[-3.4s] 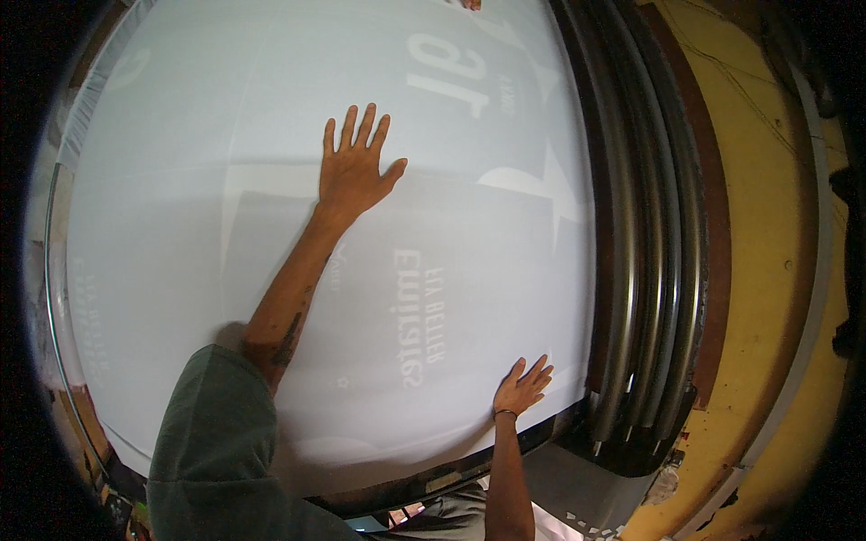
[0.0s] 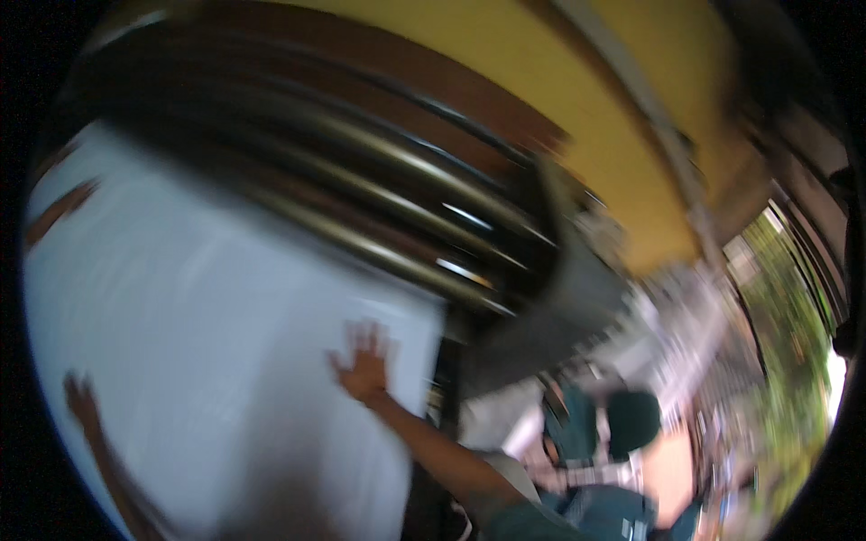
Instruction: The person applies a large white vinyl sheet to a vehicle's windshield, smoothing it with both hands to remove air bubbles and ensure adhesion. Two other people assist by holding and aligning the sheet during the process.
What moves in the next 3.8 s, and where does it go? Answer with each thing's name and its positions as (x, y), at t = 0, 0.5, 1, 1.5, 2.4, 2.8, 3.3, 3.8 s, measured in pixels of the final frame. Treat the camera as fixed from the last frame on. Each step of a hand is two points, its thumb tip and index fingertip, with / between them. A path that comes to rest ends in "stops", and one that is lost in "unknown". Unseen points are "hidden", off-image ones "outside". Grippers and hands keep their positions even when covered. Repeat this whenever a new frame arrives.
large white fabric sheet: (223, 365) (120, 364) (107, 377) (111, 375) (118, 373) stops
left hand: (81, 376)/(67, 366) (115, 340)/(87, 330) (121, 302)/(95, 293) unknown
right hand: (332, 354)/(354, 323) (359, 335)/(380, 309) (349, 328)/(375, 304) unknown

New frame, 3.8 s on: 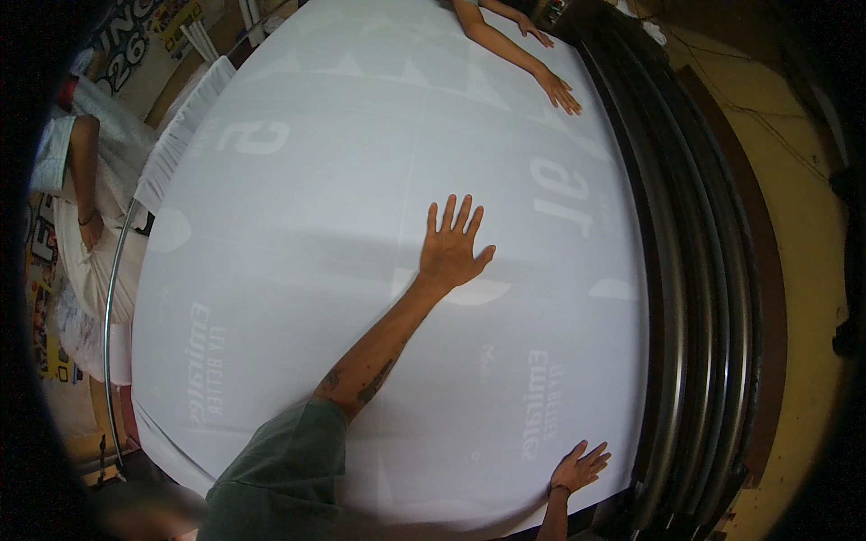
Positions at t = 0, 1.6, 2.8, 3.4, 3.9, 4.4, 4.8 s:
large white fabric sheet: (390, 241) (401, 286) (410, 296) (414, 286) (428, 344) (417, 338) (403, 328)
left hand: (491, 249)/(478, 208) (524, 275)/(522, 232) (526, 271)/(524, 229) (503, 241)/(506, 195) (503, 243)/(503, 184) (522, 264)/(529, 212) (523, 271)/(528, 221)

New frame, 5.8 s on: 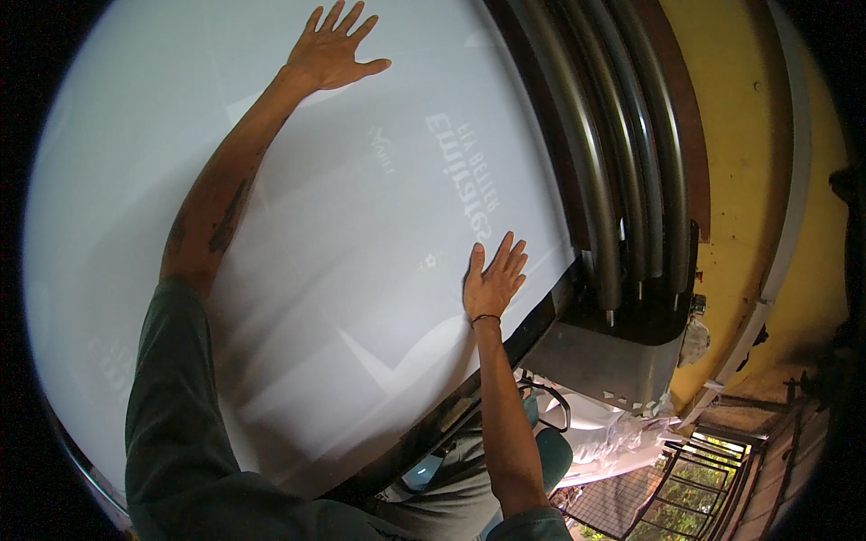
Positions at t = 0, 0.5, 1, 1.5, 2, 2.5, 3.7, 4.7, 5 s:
large white fabric sheet: (296, 196) (298, 197) (299, 194) (297, 192) (287, 194) (253, 172) (288, 161) (266, 175) (282, 199)

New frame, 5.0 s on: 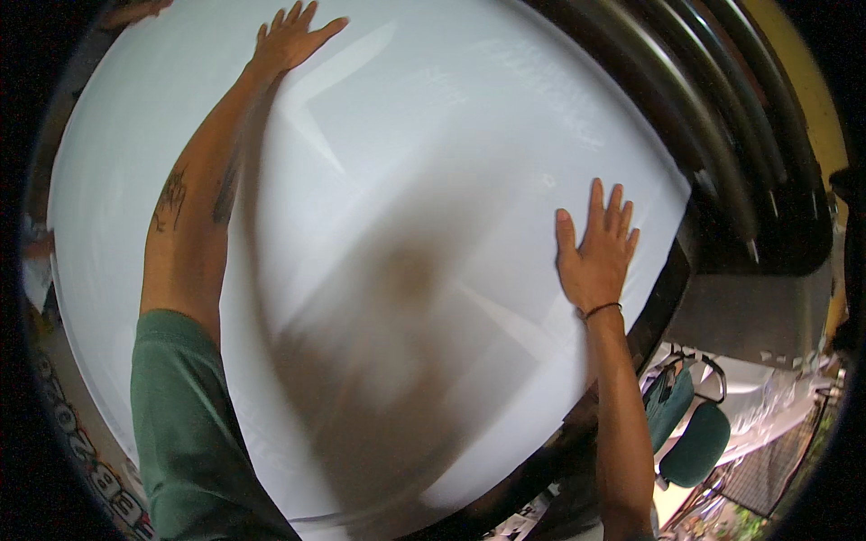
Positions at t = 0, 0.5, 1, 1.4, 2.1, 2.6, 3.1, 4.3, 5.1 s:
large white fabric sheet: (345, 223) (271, 264) (245, 295) (346, 222) (343, 220) (327, 212) (310, 183) (262, 181) (336, 245)
right hand: (558, 217)/(601, 184) (619, 207)/(638, 174) (633, 207)/(643, 179) (602, 206)/(627, 175) (578, 202)/(615, 169) (581, 203)/(615, 170) (590, 197)/(620, 167) (593, 201)/(622, 170) (163, 493)/(202, 393)

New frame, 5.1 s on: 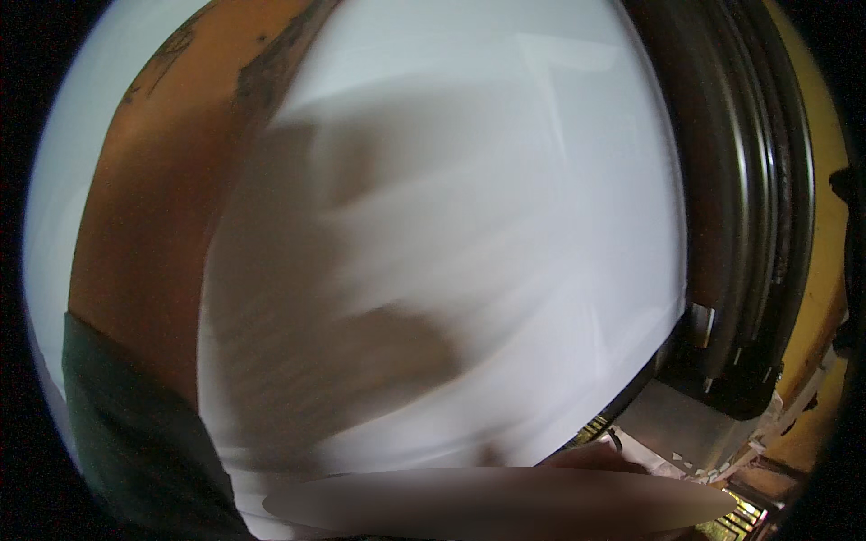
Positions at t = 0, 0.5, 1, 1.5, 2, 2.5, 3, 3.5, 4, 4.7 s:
large white fabric sheet: (406, 216) (427, 266) (450, 253) (374, 148) (271, 159) (251, 160) (236, 153) (242, 158) (245, 157) (249, 170)
left hand: outside outside outside (378, 277)/(416, 199) unknown
right hand: outside/(497, 453) (653, 439)/(648, 384) (549, 332)/(606, 311) (543, 312)/(597, 296) (554, 291)/(598, 276) (555, 270)/(599, 259) unknown

